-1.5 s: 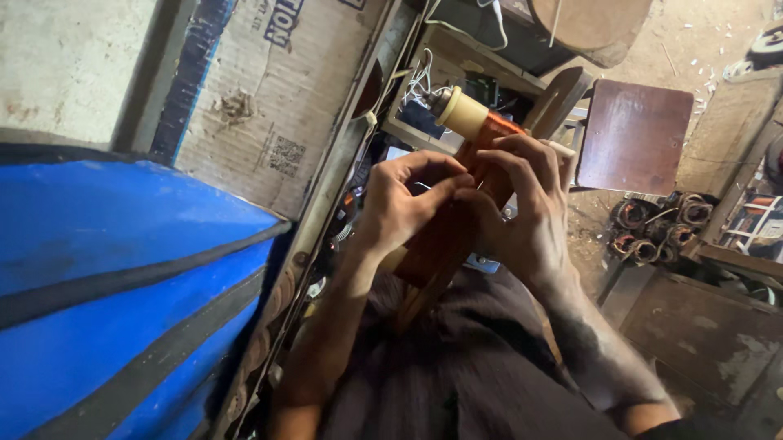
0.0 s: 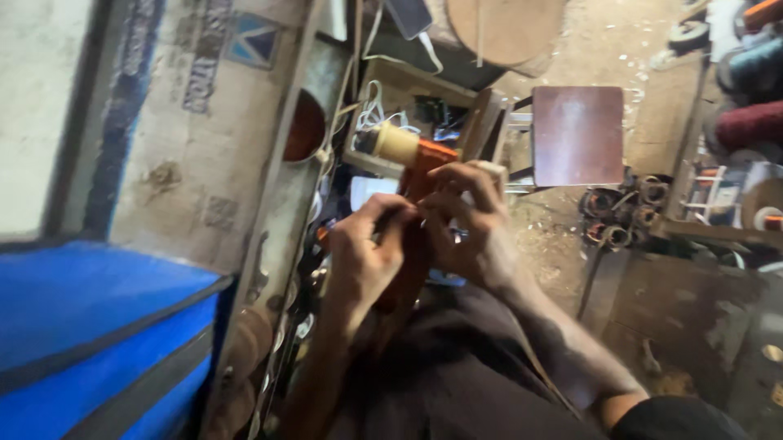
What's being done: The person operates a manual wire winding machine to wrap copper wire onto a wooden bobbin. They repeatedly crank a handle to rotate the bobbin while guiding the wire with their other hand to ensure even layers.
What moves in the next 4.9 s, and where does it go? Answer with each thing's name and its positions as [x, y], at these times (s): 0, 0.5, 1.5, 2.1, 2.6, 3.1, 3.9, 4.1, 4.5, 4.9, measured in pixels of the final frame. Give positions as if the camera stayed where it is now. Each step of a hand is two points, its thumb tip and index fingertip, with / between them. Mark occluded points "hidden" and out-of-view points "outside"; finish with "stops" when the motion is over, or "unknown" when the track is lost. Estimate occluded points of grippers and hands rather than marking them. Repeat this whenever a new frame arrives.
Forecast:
wooden bobbin wound with copper wire: [416, 226] [408, 239] [449, 231] [417, 215] [419, 238] [432, 190] [422, 206] [431, 178] [430, 206] [434, 195]
winding machine crank handle: hidden [497, 283] [517, 267] [490, 289] [516, 311] [510, 248] [527, 253] [509, 230] [495, 312] [519, 238]
left hand: [410, 210]/[408, 202] [354, 280]/[330, 242] [381, 342]/[385, 331] [333, 376]/[336, 385] [339, 355]/[344, 362] [342, 352]/[342, 362] [338, 348]/[344, 357] [340, 350]/[344, 359] [341, 349]/[352, 352] [343, 340]/[354, 335]
right hand: [428, 215]/[428, 202] [409, 148]/[399, 125] [506, 257]/[516, 231] [468, 309]/[500, 285] [561, 267]/[544, 281] [506, 181]/[508, 205] [585, 196]/[562, 207] [521, 183]/[519, 198] [524, 297]/[513, 298] [556, 178]/[548, 183]

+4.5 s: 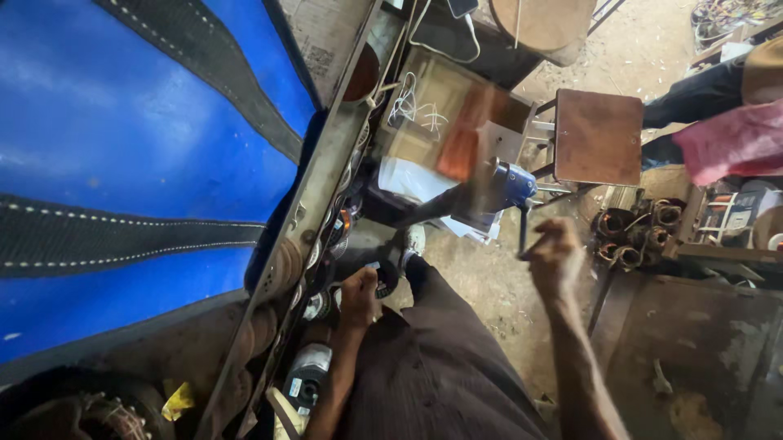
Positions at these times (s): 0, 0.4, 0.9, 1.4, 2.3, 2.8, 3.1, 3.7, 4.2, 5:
wooden bobbin wound with copper wire: [470, 134] [470, 141] [471, 138] [463, 137] [462, 136] [453, 148] [467, 131] [471, 128] [460, 125] [462, 124]
winding machine crank handle: [524, 232] [548, 174] [532, 231] [529, 200] [513, 218] [548, 172] [523, 209] [539, 173] [548, 206] [555, 206]
right hand: [552, 220]/[541, 225] [586, 122]/[577, 132] [566, 216]/[552, 219] [527, 167]/[527, 169] [516, 205]/[516, 205] [592, 119]/[578, 139] [511, 200]/[515, 198] [554, 132]/[551, 144] [609, 172]/[589, 184] [610, 175]/[591, 186]

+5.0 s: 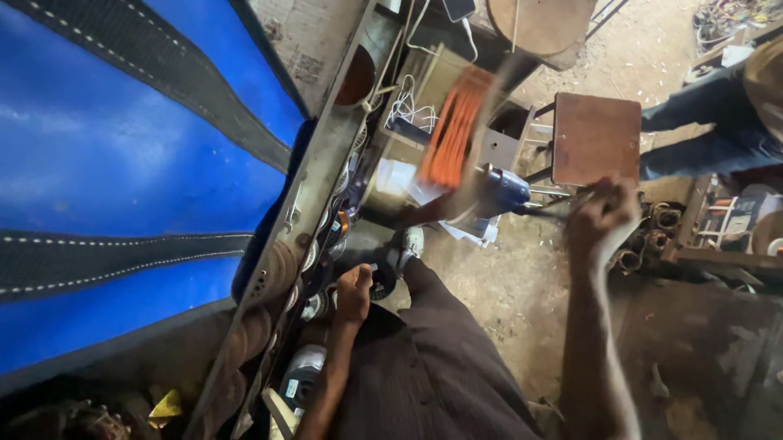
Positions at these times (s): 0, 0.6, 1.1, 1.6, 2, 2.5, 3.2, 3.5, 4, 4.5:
wooden bobbin wound with copper wire: [458, 130] [453, 137] [466, 140] [453, 139] [458, 139] [463, 136] [455, 133] [460, 136] [447, 146] [450, 146]
winding machine crank handle: [549, 213] [510, 238] [535, 190] [545, 215] [524, 201] [548, 192] [543, 214] [527, 186] [544, 215] [509, 228]
right hand: [605, 182]/[587, 193] [527, 230]/[518, 240] [546, 150]/[537, 163] [597, 189]/[584, 194] [524, 172]/[520, 185] [600, 145]/[581, 158] [592, 182]/[572, 191] [536, 154]/[530, 165] [593, 185]/[574, 195] [510, 217]/[506, 223]

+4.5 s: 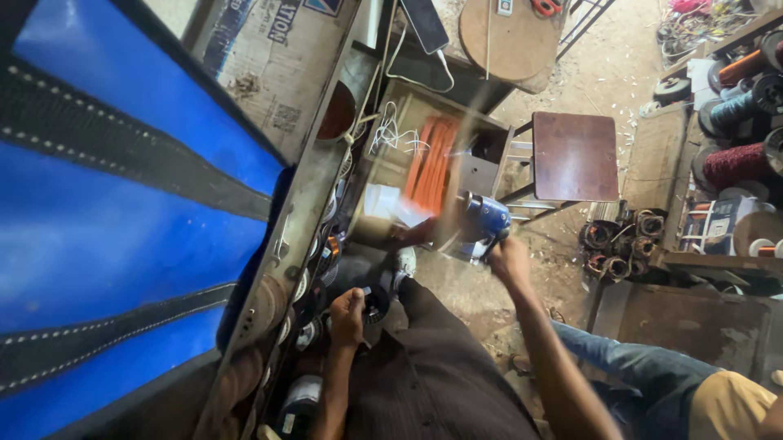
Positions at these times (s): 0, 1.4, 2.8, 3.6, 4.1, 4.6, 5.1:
wooden bobbin wound with copper wire: [432, 167] [430, 174] [429, 179] [438, 157] [443, 156] [426, 166] [433, 168]
winding machine crank handle: [494, 244] [516, 194] [519, 243] [507, 246] [503, 226] [523, 214] [491, 251]
right hand: [494, 234]/[491, 240] [540, 152]/[537, 159] [567, 213]/[555, 221] [555, 222]/[547, 227] [500, 207]/[500, 209] [574, 171]/[560, 181] [486, 238]/[484, 244]

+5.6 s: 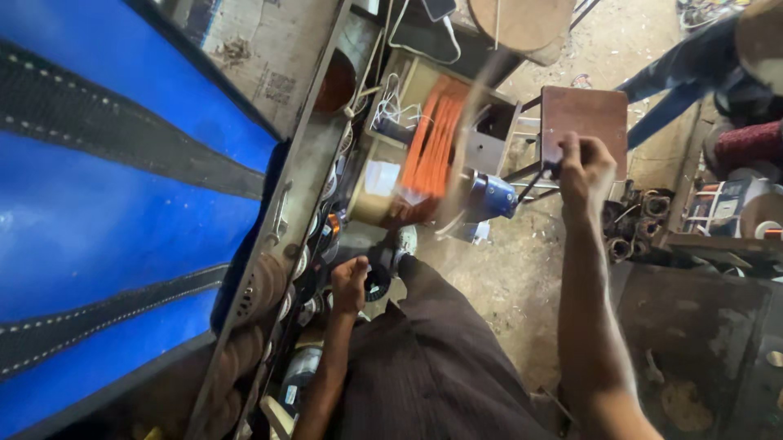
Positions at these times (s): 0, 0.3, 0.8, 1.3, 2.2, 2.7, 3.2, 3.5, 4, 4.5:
wooden bobbin wound with copper wire: [434, 144] [434, 152] [435, 150] [432, 160] [424, 155] [428, 148] [431, 151] [425, 151] [423, 159] [429, 153]
winding machine crank handle: [533, 183] [514, 196] [518, 231] [518, 185] [531, 185] [497, 231] [538, 191] [516, 191] [508, 241] [527, 186]
right hand: [568, 137]/[561, 147] [507, 177]/[508, 181] [547, 206]/[540, 210] [545, 143]/[533, 161] [572, 141]/[550, 167] [495, 220]/[489, 233] [601, 132]/[583, 141] [537, 143]/[539, 139] [538, 214]/[529, 216] [574, 121]/[560, 137]

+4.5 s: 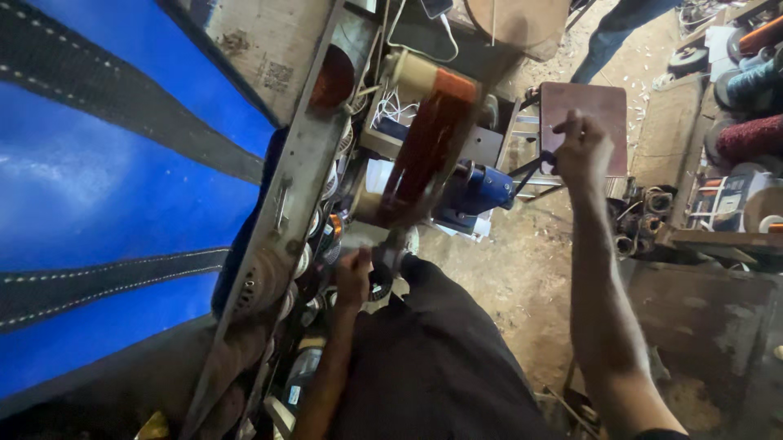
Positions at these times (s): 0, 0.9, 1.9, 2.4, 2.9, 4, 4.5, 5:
winding machine crank handle: [529, 176] [512, 200] [507, 184] hidden hidden hidden hidden hidden
left hand: [367, 248]/[366, 269] [381, 217]/[374, 243] [326, 88]/[317, 83] [332, 102]/[323, 92] [324, 104]/[317, 94] [426, 75]/[420, 61] [420, 91]/[429, 84] [415, 106]/[421, 104]
right hand: [574, 111]/[561, 128] [502, 199]/[506, 195] [508, 73]/[486, 74] [457, 32]/[444, 46] [353, 59]/[345, 47] [571, 59]/[565, 65] [498, 104]/[501, 93] [457, 96]/[453, 85]

